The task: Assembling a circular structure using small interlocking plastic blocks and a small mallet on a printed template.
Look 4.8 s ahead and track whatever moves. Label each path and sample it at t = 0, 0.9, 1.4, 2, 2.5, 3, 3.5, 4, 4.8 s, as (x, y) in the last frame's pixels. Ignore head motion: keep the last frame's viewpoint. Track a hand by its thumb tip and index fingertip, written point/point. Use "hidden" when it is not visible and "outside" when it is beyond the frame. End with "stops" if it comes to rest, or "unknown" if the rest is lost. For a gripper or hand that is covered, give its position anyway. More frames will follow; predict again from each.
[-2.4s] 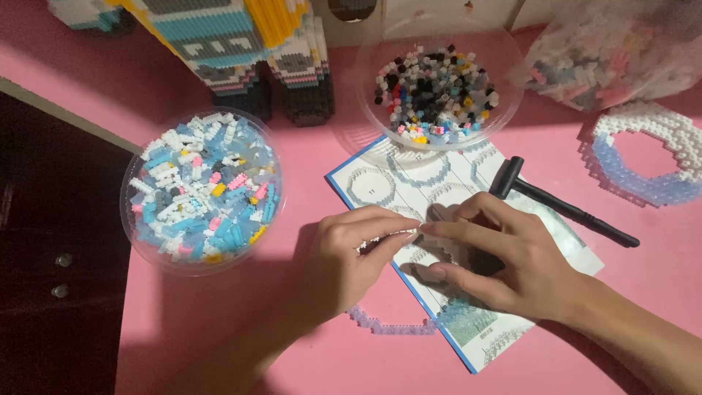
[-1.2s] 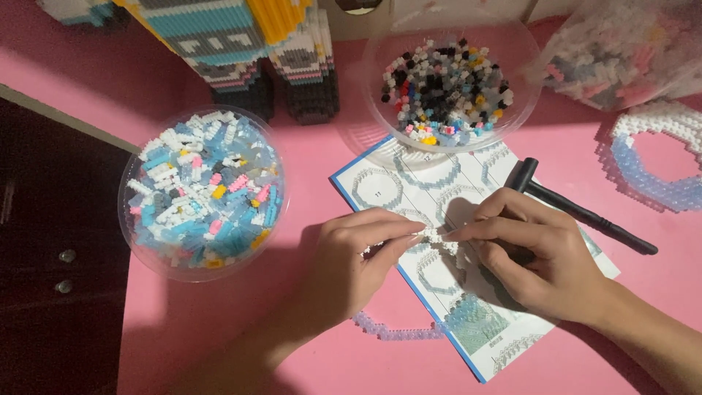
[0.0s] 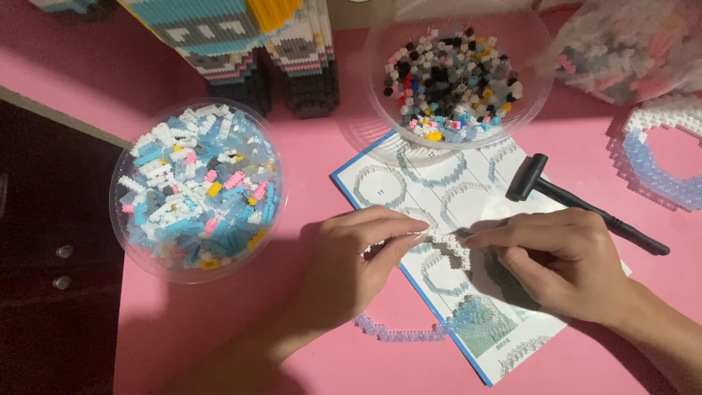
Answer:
right hand: (501, 237)/(467, 246) (495, 251)/(455, 243) (495, 244)/(457, 241) (502, 250)/(459, 245) (499, 253)/(456, 246) (501, 251)/(461, 248) (499, 247)/(461, 246) (497, 244)/(464, 248) (500, 256)/(464, 253)

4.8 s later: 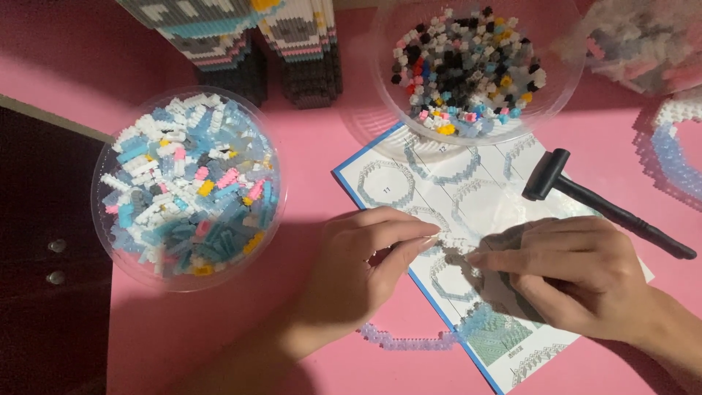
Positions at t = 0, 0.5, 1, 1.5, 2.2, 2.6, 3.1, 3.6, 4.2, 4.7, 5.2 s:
white and translucent blue block ring: (415, 290) (416, 290) (415, 288) (415, 288) (419, 290) (420, 288) (406, 304) (407, 304) (416, 299) (407, 293) (392, 299)
small white block: hidden hidden hidden hidden hidden hidden hidden hidden (208, 131) (205, 158) hidden
left hand: (429, 240)/(436, 233) (430, 240)/(437, 233) (425, 238)/(432, 236) (426, 238)/(433, 233) (429, 240)/(435, 237) (461, 273)/(439, 274) (464, 285)/(461, 308) (470, 278)/(466, 302) (467, 274)/(476, 275) (458, 264)/(460, 272) (452, 271)/(437, 300)
right hand: (519, 265)/(477, 259) (522, 256)/(479, 260) (519, 258)/(483, 268) (510, 252)/(485, 247) (477, 287)/(478, 247) (482, 288)/(483, 251) (471, 309)/(470, 276) (399, 224)/(388, 197) (234, 106)/(261, 128) (222, 159)/(214, 148) (541, 203)/(513, 175)

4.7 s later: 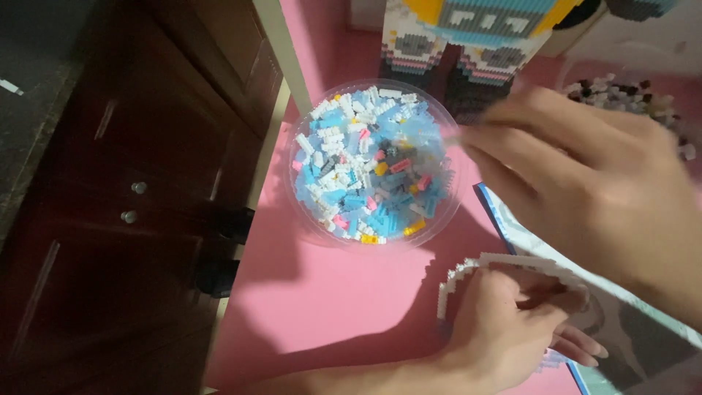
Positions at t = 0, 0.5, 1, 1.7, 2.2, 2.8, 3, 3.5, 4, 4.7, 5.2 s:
white and translucent blue block ring: (516, 313) (515, 313) (511, 302) (516, 304) (523, 303) (505, 297) (505, 295) (515, 290) (532, 272) (505, 292) (500, 296)
small white block: (452, 139) hidden hidden (623, 271) (603, 261) (592, 269) (594, 269) (594, 276) (603, 296) (582, 321) (577, 304)
left hand: (581, 296)/(582, 304) (588, 299)/(573, 322) (567, 260)/(579, 299) (575, 273)/(578, 306) (589, 294)/(587, 310) (573, 296)/(572, 308) (572, 298)/(577, 316) (576, 269)/(579, 286) (597, 244)/(598, 261) (571, 283)/(570, 297) (575, 280)/(569, 301)
right hand: (472, 143)/(465, 133) (652, 262)/(626, 230) (623, 273)/(604, 261) (636, 278)/(632, 268) (603, 274)/(614, 260) (593, 275)/(593, 255) (595, 275)/(591, 254) (593, 287)/(588, 260) (611, 311)/(605, 285) (588, 328)/(577, 332) (585, 314)/(568, 313)

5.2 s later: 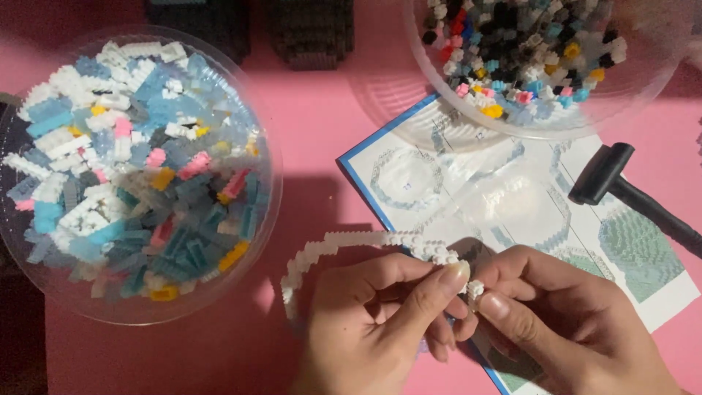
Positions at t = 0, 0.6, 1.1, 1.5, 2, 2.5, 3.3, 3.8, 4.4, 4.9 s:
white and translucent blue block ring: (380, 302) (379, 303) (379, 302) (377, 305) (374, 303) (376, 306) (388, 286) (406, 289) (425, 303) (436, 287)
left hand: (460, 272)/(461, 294) (457, 273)/(467, 291) (459, 271)/(469, 286) (455, 275)/(463, 284) (450, 273)/(457, 292) (449, 279)/(461, 294) (483, 290)/(481, 317) (504, 312)/(483, 319) (430, 307)/(445, 276) (497, 324)/(516, 298)
right hand: (483, 304)/(466, 303) (484, 301)/(473, 303) (485, 304)/(469, 303) (483, 302)/(465, 304) (480, 289)/(462, 291) (476, 292)/(464, 296) (486, 299)/(484, 315) (513, 329)/(525, 250) (123, 304)/(135, 279) (120, 213)/(120, 190)

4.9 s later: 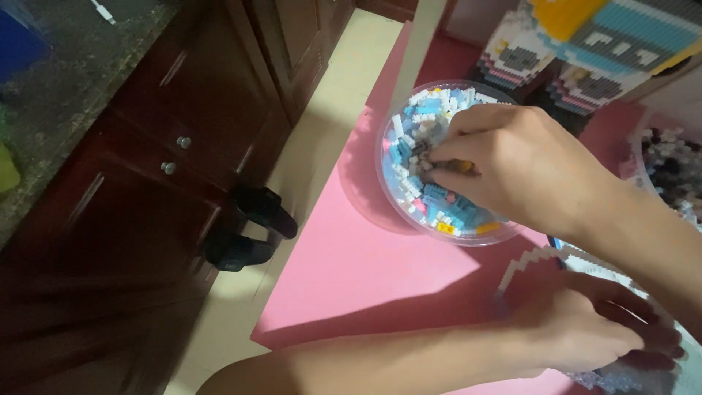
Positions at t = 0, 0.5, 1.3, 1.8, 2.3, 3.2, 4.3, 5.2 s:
white and translucent blue block ring: (581, 320) (559, 308) (621, 326) (621, 326) (621, 326) (645, 367) (665, 357) (660, 360)
small white block: (426, 166) (609, 183) outside outside outside outside (664, 336) (659, 336)
left hand: (653, 350)/(668, 338) (654, 290)/(645, 318) (523, 352)/(520, 283) outside/(557, 361) (579, 388)/(579, 287) outside/(625, 336) (669, 318)/(663, 310) (661, 316)/(656, 314)
right hand: (437, 175)/(436, 163) (604, 200)/(610, 186) outside outside outside outside (664, 350)/(667, 332) (662, 351)/(660, 331)

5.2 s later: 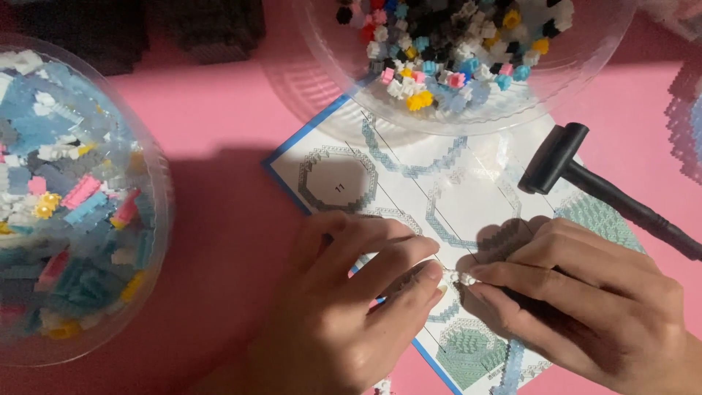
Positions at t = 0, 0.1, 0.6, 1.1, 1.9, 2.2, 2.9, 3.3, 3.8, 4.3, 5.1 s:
white and translucent blue block ring: (441, 346) (440, 344) (440, 347) (441, 352) (452, 343) (439, 358) (456, 342) (451, 338) stops
left hand: (444, 269)/(428, 277) (443, 271)/(429, 274) (443, 268)/(428, 274) (440, 271)/(427, 278) (390, 298)/(378, 322) (395, 284)/(390, 304) (450, 272)/(453, 262) (463, 270)/(454, 268) (460, 273)/(451, 267) (464, 273)/(449, 268) (471, 265)/(438, 264)
right hand: (468, 303)/(468, 270) (467, 302)/(468, 269) (465, 300)/(467, 270) (467, 301)/(469, 267) (456, 264)/(510, 293) (463, 299)/(472, 256) (480, 292)/(499, 270) (476, 297)/(493, 269) (473, 295)/(491, 269) stops

